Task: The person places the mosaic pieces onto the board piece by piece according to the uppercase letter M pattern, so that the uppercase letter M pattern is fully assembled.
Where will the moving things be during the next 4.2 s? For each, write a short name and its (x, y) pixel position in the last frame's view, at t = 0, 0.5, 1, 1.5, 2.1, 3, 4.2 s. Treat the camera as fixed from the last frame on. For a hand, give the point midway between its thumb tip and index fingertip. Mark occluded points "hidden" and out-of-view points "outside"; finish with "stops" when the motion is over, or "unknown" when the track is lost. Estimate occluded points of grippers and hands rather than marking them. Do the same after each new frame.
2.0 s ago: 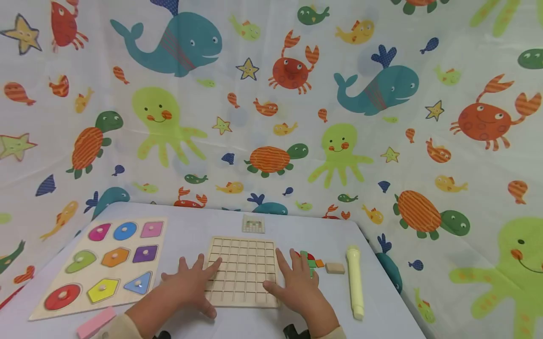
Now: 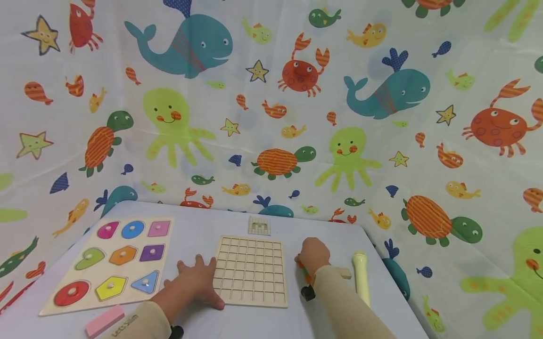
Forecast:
red quarter-circle mosaic piece: hidden hidden (296, 254) (284, 250) (258, 253) (232, 256) (232, 256)
right hand: (296, 260) (295, 263) (292, 260) (278, 256) (252, 257) (225, 262) (261, 271)

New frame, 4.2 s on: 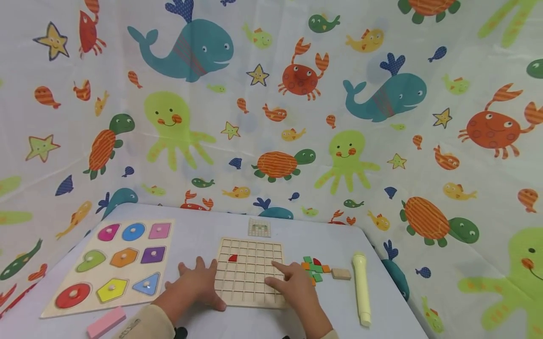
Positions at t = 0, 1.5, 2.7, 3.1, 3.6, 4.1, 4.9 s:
green square mosaic piece: (308, 259) (302, 256) hidden (300, 251) (273, 249) (251, 254) (240, 271)
right hand: (263, 273) (297, 261) (297, 263) (288, 261) (262, 261) (243, 263) (234, 278)

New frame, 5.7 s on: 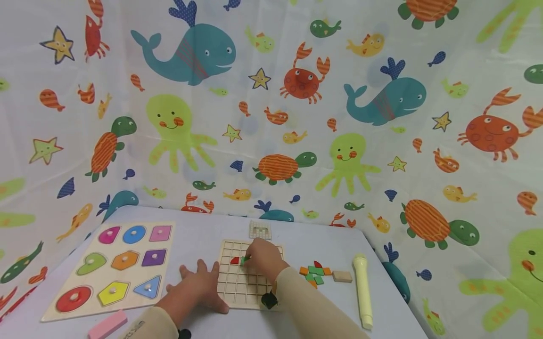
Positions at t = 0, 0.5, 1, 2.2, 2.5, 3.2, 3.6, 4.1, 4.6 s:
orange square mosaic piece: (313, 284) (313, 284) (313, 284) (313, 284) (313, 284) (311, 283) (311, 283) (308, 275) (271, 258)
right hand: (240, 267) (238, 267) (238, 267) (292, 283) (306, 290) (305, 292) (306, 291) (296, 280) (264, 266)

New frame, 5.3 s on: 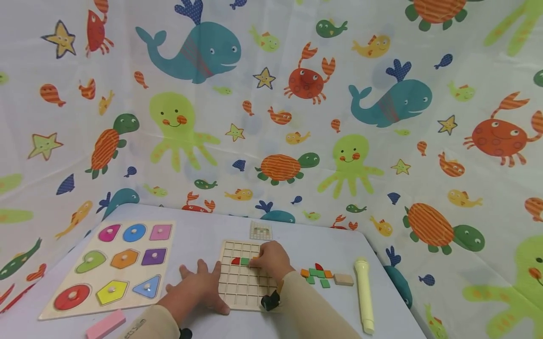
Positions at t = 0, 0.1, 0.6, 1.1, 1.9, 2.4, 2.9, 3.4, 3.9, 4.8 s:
green square mosaic piece: (311, 280) (311, 280) (311, 280) (311, 280) (311, 280) (311, 280) (309, 277) (307, 275) (282, 265) (263, 261)
right hand: (249, 266) (248, 266) (245, 264) (237, 276) (300, 289) (308, 287) (305, 284) (299, 282) (276, 273) (257, 268)

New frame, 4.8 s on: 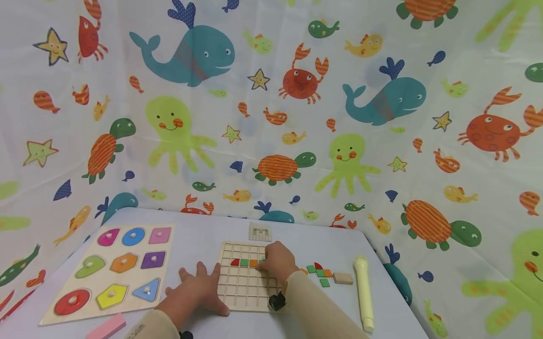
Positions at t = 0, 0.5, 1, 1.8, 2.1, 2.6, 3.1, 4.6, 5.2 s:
red quarter-circle mosaic piece: (318, 266) (318, 266) (318, 266) (318, 266) (318, 264) (316, 261) (307, 262) (311, 259) (300, 264)
right hand: (256, 269) (254, 267) (253, 277) (314, 265) (315, 268) (311, 265) (303, 265) (305, 266) (294, 270)

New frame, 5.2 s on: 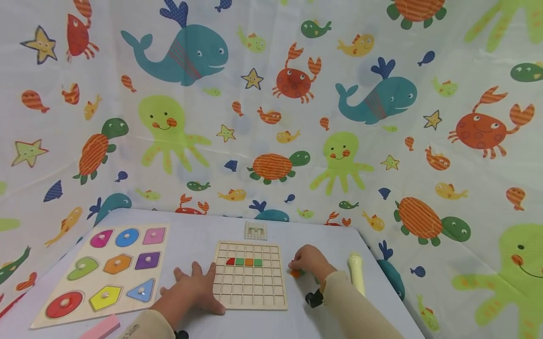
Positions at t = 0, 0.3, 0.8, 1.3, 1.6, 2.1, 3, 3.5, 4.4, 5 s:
red quarter-circle mosaic piece: (294, 262) (289, 264) (288, 263) (280, 258) (269, 260) (266, 262) (267, 262) (267, 262) (267, 262) hidden
green square mosaic piece: (305, 268) (305, 268) (305, 268) (305, 268) (305, 268) (305, 268) (305, 268) (304, 266) (303, 263) (267, 260)
right hand: (289, 268) (287, 266) (283, 270) (275, 267) (264, 267) (261, 266) (284, 235) (292, 265) (298, 269) (261, 267)

